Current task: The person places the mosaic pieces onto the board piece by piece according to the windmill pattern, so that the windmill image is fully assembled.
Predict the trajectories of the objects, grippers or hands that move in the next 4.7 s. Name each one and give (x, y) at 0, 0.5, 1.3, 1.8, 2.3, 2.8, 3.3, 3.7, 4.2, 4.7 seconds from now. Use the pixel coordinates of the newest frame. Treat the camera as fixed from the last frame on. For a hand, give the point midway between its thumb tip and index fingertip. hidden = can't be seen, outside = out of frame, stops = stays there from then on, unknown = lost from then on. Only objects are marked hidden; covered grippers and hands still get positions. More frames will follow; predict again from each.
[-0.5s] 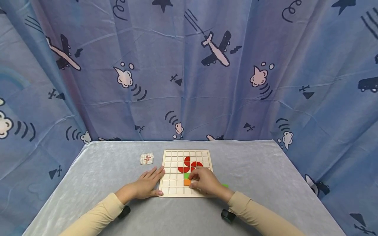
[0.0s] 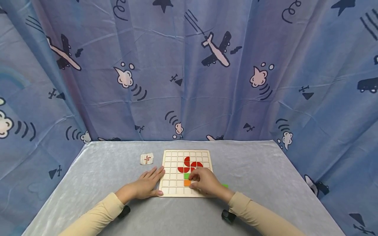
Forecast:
green square tile: (226, 186) (226, 186) (226, 186) (225, 187) (224, 187) (224, 186) (212, 185) (200, 187) (190, 189) (188, 190)
right hand: (196, 183) (205, 180) (233, 184) (233, 187) (233, 188) (232, 186) (221, 186) (209, 188) (199, 190) (197, 190)

